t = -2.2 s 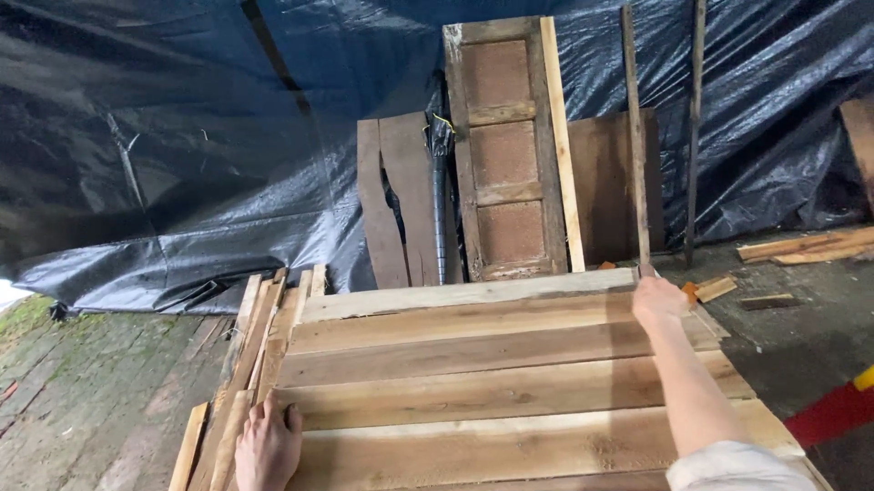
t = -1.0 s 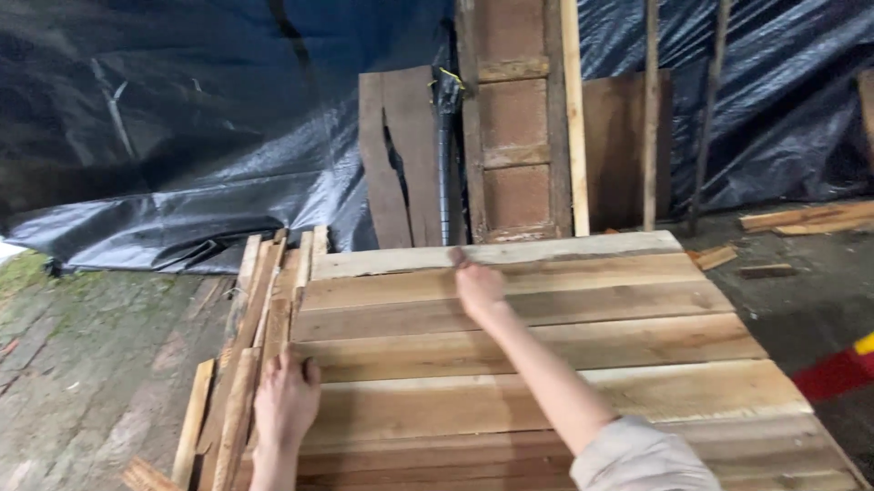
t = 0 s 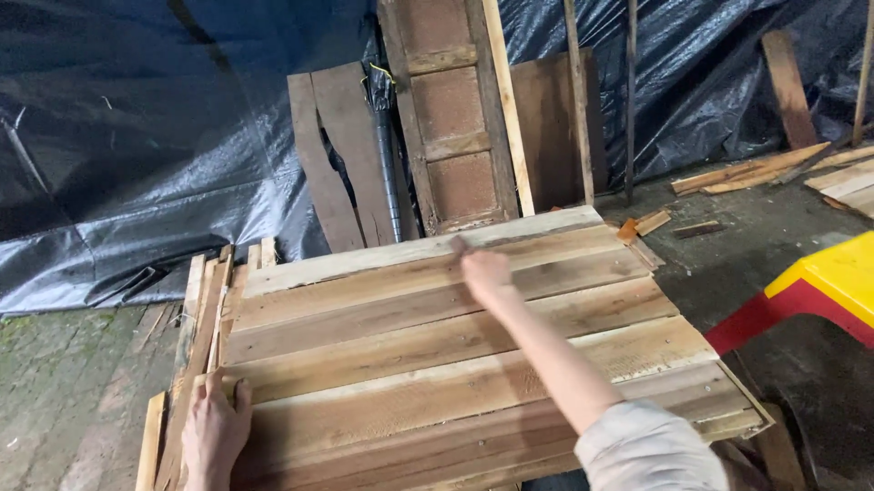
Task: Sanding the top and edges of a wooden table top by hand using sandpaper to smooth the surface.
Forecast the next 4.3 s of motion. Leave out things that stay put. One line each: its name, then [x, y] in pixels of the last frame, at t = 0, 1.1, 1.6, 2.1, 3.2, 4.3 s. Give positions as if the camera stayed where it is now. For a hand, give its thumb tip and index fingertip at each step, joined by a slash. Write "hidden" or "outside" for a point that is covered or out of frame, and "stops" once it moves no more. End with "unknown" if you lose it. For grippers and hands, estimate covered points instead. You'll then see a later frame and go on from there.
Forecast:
small folded brown sandpaper: [460, 247] [489, 237] [587, 248] [442, 287] [599, 259] [518, 323]
right hand: [474, 270]/[477, 278] [505, 259]/[507, 265] [592, 272]/[594, 283] [466, 319]/[465, 323] [597, 297]/[607, 308] [542, 369]/[534, 365]

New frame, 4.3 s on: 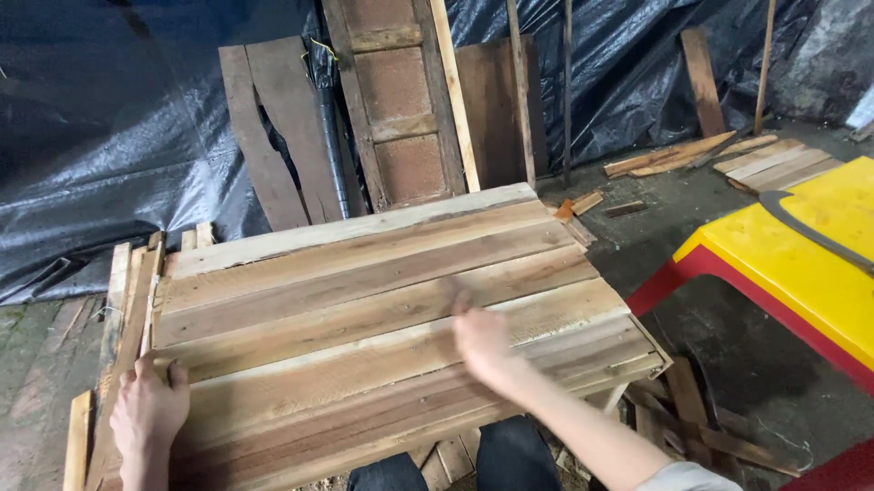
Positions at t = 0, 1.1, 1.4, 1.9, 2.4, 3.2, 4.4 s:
small folded brown sandpaper: [457, 291] [470, 346] [596, 328] [400, 399] [596, 322] [184, 418] [191, 350]
left hand: [177, 366]/[154, 361] [178, 365]/[157, 355] [173, 369]/[156, 357] [172, 369]/[155, 358] [175, 370]/[151, 359] [149, 354]/[162, 355] [148, 354]/[161, 356]
right hand: [480, 331]/[472, 328] [487, 351]/[491, 374] [617, 370]/[613, 343] [443, 431]/[431, 392] [593, 357]/[599, 326] [210, 441]/[194, 426] [210, 373]/[216, 379]

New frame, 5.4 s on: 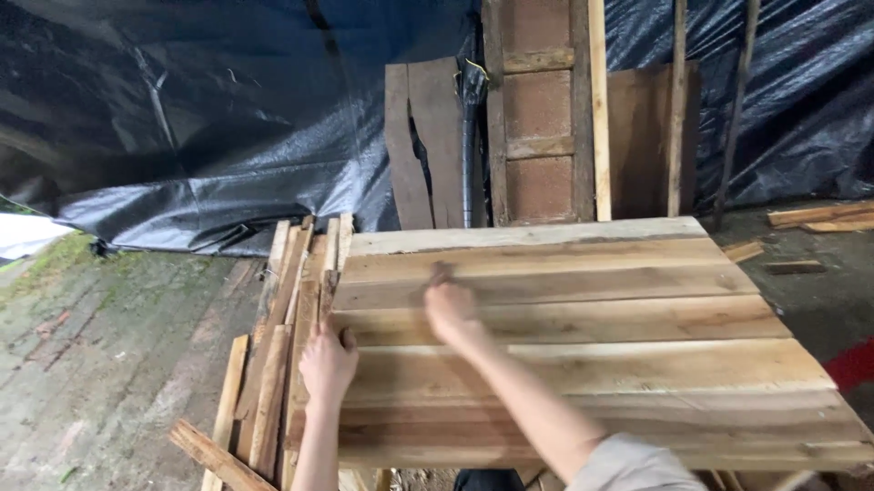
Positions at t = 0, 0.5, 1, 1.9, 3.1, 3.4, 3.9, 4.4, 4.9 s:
small folded brown sandpaper: [441, 273] [370, 261] [556, 240] [484, 254] [383, 241] [373, 245] [621, 227] [435, 262] [530, 250]
right hand: [442, 302]/[439, 299] [389, 283]/[377, 261] [568, 260]/[560, 249] [495, 268]/[489, 277] [391, 252]/[386, 249] [391, 256]/[386, 256] [621, 244]/[617, 234] [440, 283]/[435, 299] [543, 274]/[541, 283]

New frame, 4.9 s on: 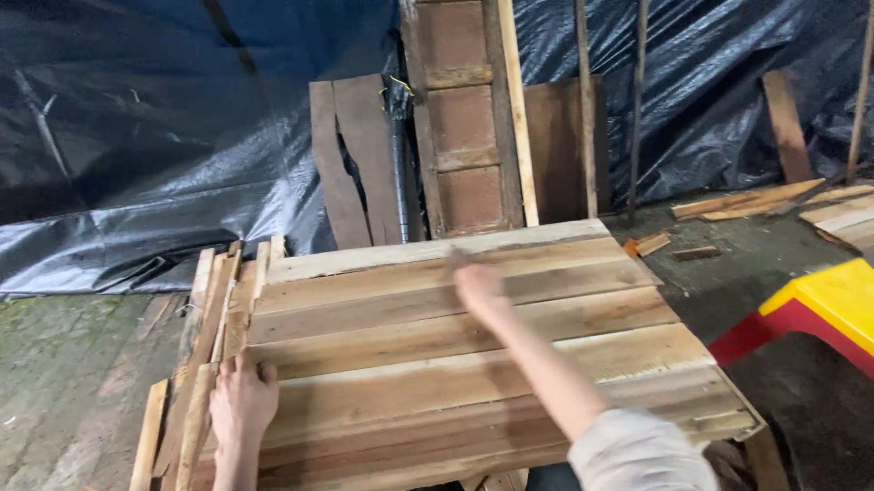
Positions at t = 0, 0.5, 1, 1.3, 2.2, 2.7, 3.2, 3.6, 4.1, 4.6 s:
small folded brown sandpaper: [457, 258] [565, 263] [405, 301] [559, 266] [560, 314] [524, 359] [701, 353] [496, 413] [679, 384] [373, 418]
left hand: [264, 365]/[245, 352] [262, 365]/[246, 355] [263, 366]/[245, 353] [262, 366]/[241, 355] [260, 367]/[243, 354] [258, 369]/[243, 356] [259, 370]/[242, 355] [259, 371]/[244, 358] [256, 372]/[241, 362] [263, 370]/[242, 373]
right hand: [471, 280]/[470, 289] [561, 286]/[561, 298] [423, 325]/[417, 329] [571, 295]/[571, 311] [574, 347]/[574, 369] [526, 363]/[529, 428] [719, 396]/[705, 382] [520, 465]/[515, 449] [688, 424]/[689, 403] [383, 476]/[384, 424]

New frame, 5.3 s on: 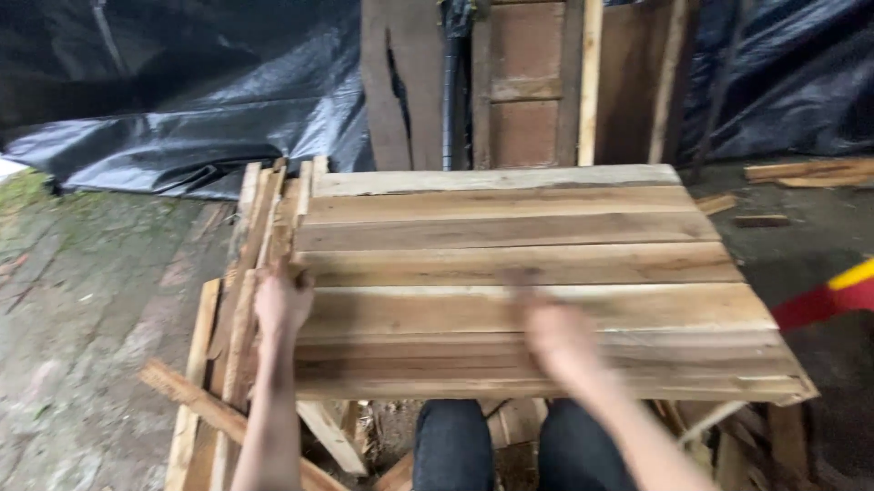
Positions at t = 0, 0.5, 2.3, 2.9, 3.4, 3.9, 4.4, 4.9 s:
small folded brown sandpaper: [520, 281] outside [725, 326] [706, 363] [730, 257] [720, 302] [715, 330] [565, 207]
wooden plank table: [515, 270] [515, 270] hidden hidden hidden [481, 182] [490, 178] [502, 167]
left hand: [306, 276]/[289, 257] [225, 319]/[218, 309] unknown
right hand: [547, 336]/[542, 312] outside [710, 343]/[720, 340] [691, 372]/[721, 360] [727, 265]/[750, 250] [718, 299]/[736, 291] [709, 336]/[739, 322] [551, 225]/[573, 190]

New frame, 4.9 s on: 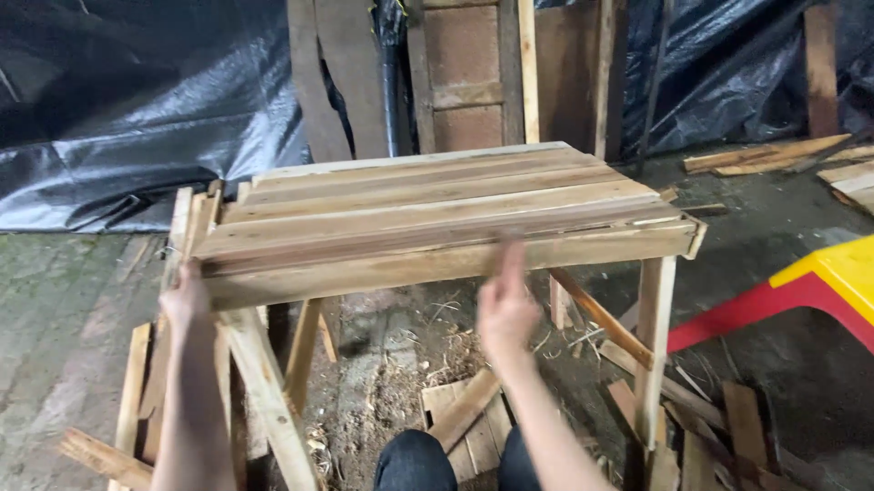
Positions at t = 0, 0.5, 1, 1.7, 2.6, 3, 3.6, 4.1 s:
small folded brown sandpaper: [507, 254] [540, 251] [387, 245] [343, 270] [429, 248] [221, 288] [509, 250] [660, 237]
left hand: [192, 259]/[191, 283] [207, 247]/[206, 272] [206, 246]/[209, 266] [212, 253]/[214, 278] [206, 260]/[212, 282] [191, 271]/[209, 286] stops
right hand: [494, 273]/[513, 235] [530, 280]/[540, 249] [390, 276]/[401, 237] [351, 301]/[345, 270] [433, 276]/[441, 232] [264, 328]/[229, 284] [517, 273]/[526, 227] [644, 258]/[679, 220]

